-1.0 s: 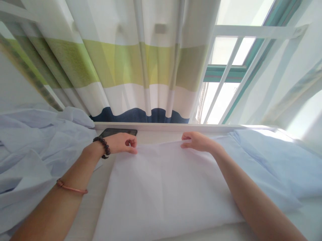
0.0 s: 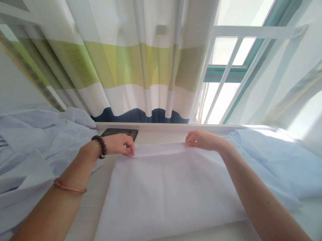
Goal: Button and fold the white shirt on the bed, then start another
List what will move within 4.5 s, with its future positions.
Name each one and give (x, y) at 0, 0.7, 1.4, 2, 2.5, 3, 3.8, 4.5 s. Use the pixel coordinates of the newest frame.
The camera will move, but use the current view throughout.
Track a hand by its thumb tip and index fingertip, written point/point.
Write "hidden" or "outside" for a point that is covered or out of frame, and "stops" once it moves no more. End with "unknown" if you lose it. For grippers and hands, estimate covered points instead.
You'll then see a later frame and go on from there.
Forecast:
white shirt: (176, 183) (177, 185) (178, 186) (178, 183) (177, 184) (184, 180) (186, 177) (187, 176)
left hand: (131, 155)/(132, 156) (123, 151)/(117, 148) (130, 151)/(122, 149) (128, 149)/(129, 144) (136, 143)/(140, 144) (170, 166)/(167, 153) (152, 153)/(151, 143) (136, 140)/(135, 142)
right hand: (189, 145)/(188, 150) (184, 146)/(186, 149) (187, 141)/(187, 147) (186, 143)/(189, 147) (187, 142)/(185, 141) (181, 160)/(177, 147) (195, 146)/(192, 139) (229, 133)/(226, 134)

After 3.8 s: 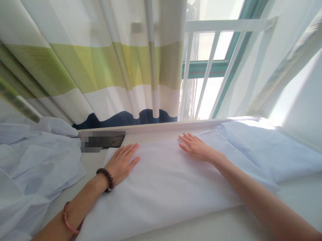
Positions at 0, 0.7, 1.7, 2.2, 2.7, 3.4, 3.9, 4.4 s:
left hand: (138, 157)/(138, 146) (120, 145)/(120, 148) (143, 162)/(141, 149) (136, 159)/(129, 147) (151, 156)/(147, 146) (144, 159)/(141, 146) (134, 164)/(130, 152) (161, 152)/(158, 140)
right hand: (181, 145)/(179, 137) (213, 128)/(211, 129) (177, 153)/(176, 141) (193, 143)/(193, 134) (171, 147)/(172, 137) (186, 139)/(188, 132) (186, 143)/(189, 134) (178, 140)/(180, 133)

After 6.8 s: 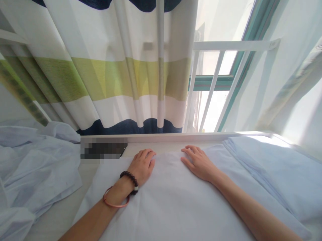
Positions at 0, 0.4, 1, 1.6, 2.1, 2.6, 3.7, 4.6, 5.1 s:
left hand: (153, 159)/(156, 155) (153, 160)/(156, 155) (153, 154)/(155, 156) (150, 153)/(151, 155) (171, 174)/(173, 159) (148, 178)/(152, 161) (181, 199)/(183, 176) (179, 206)/(183, 180) (189, 201)/(190, 175)

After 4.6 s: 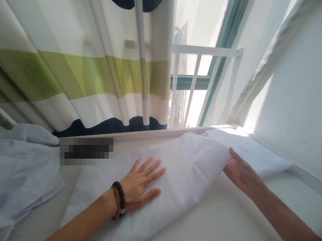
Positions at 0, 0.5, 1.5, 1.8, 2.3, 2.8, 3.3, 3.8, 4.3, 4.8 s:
white shirt: (158, 182) (161, 179) (149, 180) (136, 188) (146, 187) (156, 182) (156, 182) (155, 184) stops
left hand: (161, 192)/(165, 170) (169, 186)/(171, 166) (123, 156)/(131, 157) (113, 151)/(120, 155) (129, 160)/(124, 148) (134, 153)/(134, 151) (133, 156)/(137, 145) (137, 151)/(137, 151) (136, 153)/(144, 152) (138, 156)/(144, 150)
right hand: (226, 148)/(215, 144) (211, 163)/(212, 156) (178, 163)/(173, 156) (126, 225)/(114, 207) (185, 186)/(173, 171) (196, 174)/(185, 161) (196, 176)/(183, 164) (187, 192)/(180, 187) (178, 217)/(166, 196) (173, 215)/(157, 200)

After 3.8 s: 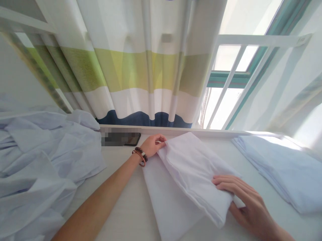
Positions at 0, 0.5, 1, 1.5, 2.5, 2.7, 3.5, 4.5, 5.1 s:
white shirt: (187, 179) (187, 181) (186, 181) (187, 180) (187, 180) (187, 181) (176, 180) (173, 181) (174, 175)
left hand: (167, 144)/(166, 144) (167, 145)/(173, 146) (168, 149)/(172, 144) (162, 148)/(172, 148) (166, 145)/(167, 145) (167, 140)/(164, 143) (154, 149)/(153, 143) (152, 148)/(152, 134) (195, 200)/(207, 198)
right hand: (225, 196)/(217, 190) (219, 220)/(202, 195) (209, 215)/(192, 197) (212, 220)/(196, 195) (208, 220)/(194, 200) (213, 216)/(196, 197) (196, 220)/(180, 204) (229, 193)/(214, 173) (231, 192)/(217, 174)

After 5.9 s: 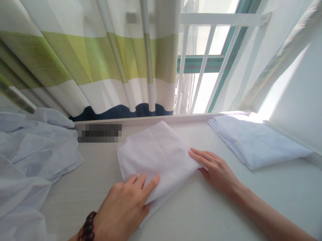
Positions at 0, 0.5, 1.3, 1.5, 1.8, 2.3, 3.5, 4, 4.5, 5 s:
white shirt: (156, 161) (161, 153) (161, 153) (162, 157) (158, 160) (161, 160) (160, 162) (163, 160) (161, 153) (161, 151)
left hand: (145, 201)/(159, 181) (134, 182)/(138, 172) (155, 182)/(155, 179) (162, 145)/(162, 143) (158, 146)/(155, 135) (159, 147)/(158, 136) (154, 140)/(149, 131) (160, 146)/(156, 134) (163, 179)/(172, 159) (143, 183)/(149, 173)
right hand: (202, 164)/(187, 154) (198, 166)/(194, 163) (196, 162)/(195, 164) (172, 132)/(170, 131) (163, 133)/(164, 126) (161, 136)/(165, 127) (164, 128)/(164, 128) (165, 130)/(163, 125) (165, 127)/(165, 125) (183, 151)/(182, 146)

